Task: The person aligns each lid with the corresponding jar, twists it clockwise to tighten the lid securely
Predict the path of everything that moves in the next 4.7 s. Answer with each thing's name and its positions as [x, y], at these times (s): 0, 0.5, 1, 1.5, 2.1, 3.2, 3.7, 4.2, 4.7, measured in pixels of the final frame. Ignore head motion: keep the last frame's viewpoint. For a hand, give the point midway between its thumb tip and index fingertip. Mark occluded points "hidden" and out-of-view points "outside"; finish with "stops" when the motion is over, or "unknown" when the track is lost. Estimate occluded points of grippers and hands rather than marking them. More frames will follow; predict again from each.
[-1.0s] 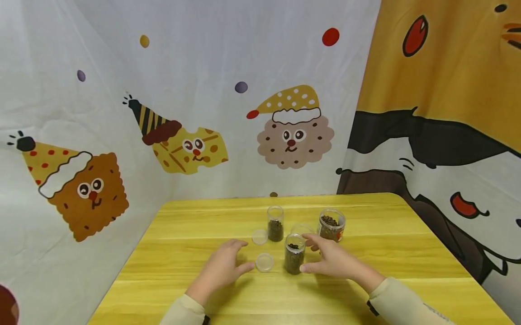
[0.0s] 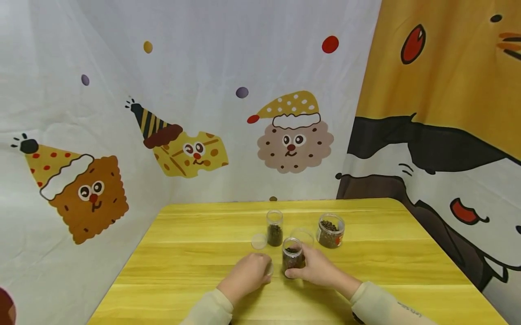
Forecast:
tall clear jar of dark grains: [293, 258] [294, 254] [299, 233] [296, 232] [292, 233] [290, 234] stops
small clear plastic lid: [267, 267] [262, 261] [259, 235] [265, 223] [275, 224] stops
left hand: [271, 277] [268, 261] [266, 233] [270, 218] [282, 221] stops
right hand: [288, 262] [290, 255] [295, 236] [295, 233] [291, 234] [289, 235] stops

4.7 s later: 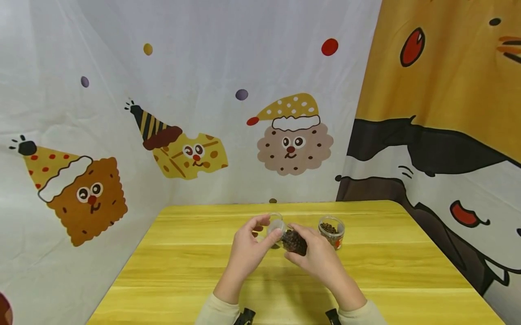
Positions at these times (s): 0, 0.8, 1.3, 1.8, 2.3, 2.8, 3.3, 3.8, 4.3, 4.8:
small clear plastic lid: [276, 230] [275, 230] [275, 231] [275, 233] [276, 240] stops
left hand: [278, 224] [279, 225] [278, 226] [277, 229] [278, 234] [280, 234] [281, 234] [281, 236] [280, 233] [282, 238]
right hand: [288, 240] [287, 242] [286, 243] [286, 244] [288, 251] stops

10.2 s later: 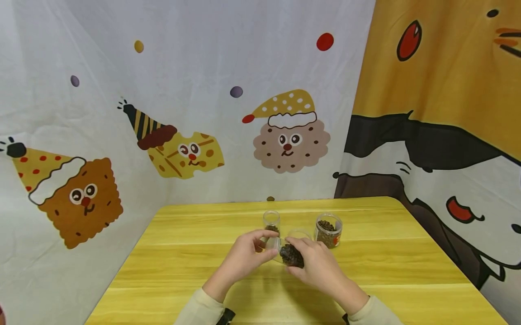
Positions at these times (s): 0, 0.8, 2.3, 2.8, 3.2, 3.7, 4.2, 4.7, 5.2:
tall clear jar of dark grains: [288, 254] [287, 253] [286, 257] [287, 260] [286, 260] [283, 261] stops
left hand: [281, 244] [280, 242] [282, 246] [283, 250] [282, 251] [278, 252] [277, 252] [279, 255] [280, 257]
right hand: [287, 255] [286, 255] [286, 258] [286, 261] [285, 262] [281, 264] [278, 262] [276, 262] [276, 258]

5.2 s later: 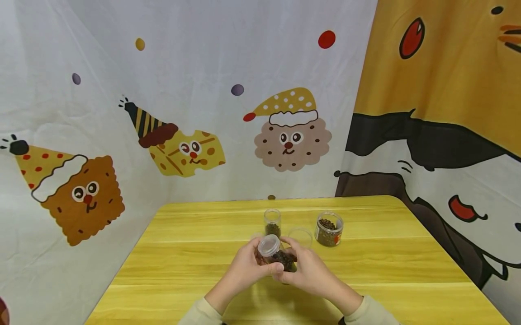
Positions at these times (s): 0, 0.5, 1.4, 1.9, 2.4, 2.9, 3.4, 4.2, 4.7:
tall clear jar of dark grains: [280, 258] [277, 260] [277, 263] [274, 262] [272, 262] [281, 262] [320, 257] [359, 227] [357, 225]
small clear plastic lid: [269, 245] [269, 244] [268, 249] [263, 248] [259, 250] [269, 251] [318, 246] [363, 213] [361, 213]
left hand: [281, 255] [282, 257] [276, 251] [273, 251] [268, 248] [276, 251] [284, 257] [262, 263] [260, 262]
right hand: [277, 256] [274, 256] [271, 272] [267, 266] [265, 266] [275, 266] [317, 261] [359, 226] [361, 233]

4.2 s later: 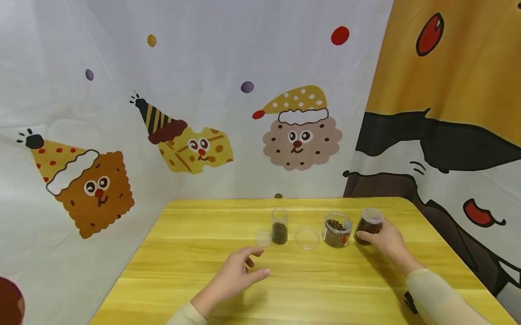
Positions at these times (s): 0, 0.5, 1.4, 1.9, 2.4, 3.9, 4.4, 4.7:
clear jar half full of dark grains: [280, 227] [280, 227] [280, 227] [279, 226] [276, 228] [291, 237] [292, 246] [292, 247]
small clear plastic lid: [264, 238] [264, 238] [264, 238] [264, 238] [264, 237] [264, 225] [278, 237] [277, 239]
left hand: [269, 262] [267, 261] [260, 240] [267, 237] [267, 240] [266, 225] [281, 234] [281, 236]
right hand: [368, 228] [370, 235] [291, 227] [279, 223] [275, 227] [285, 238] [283, 243] [286, 246]

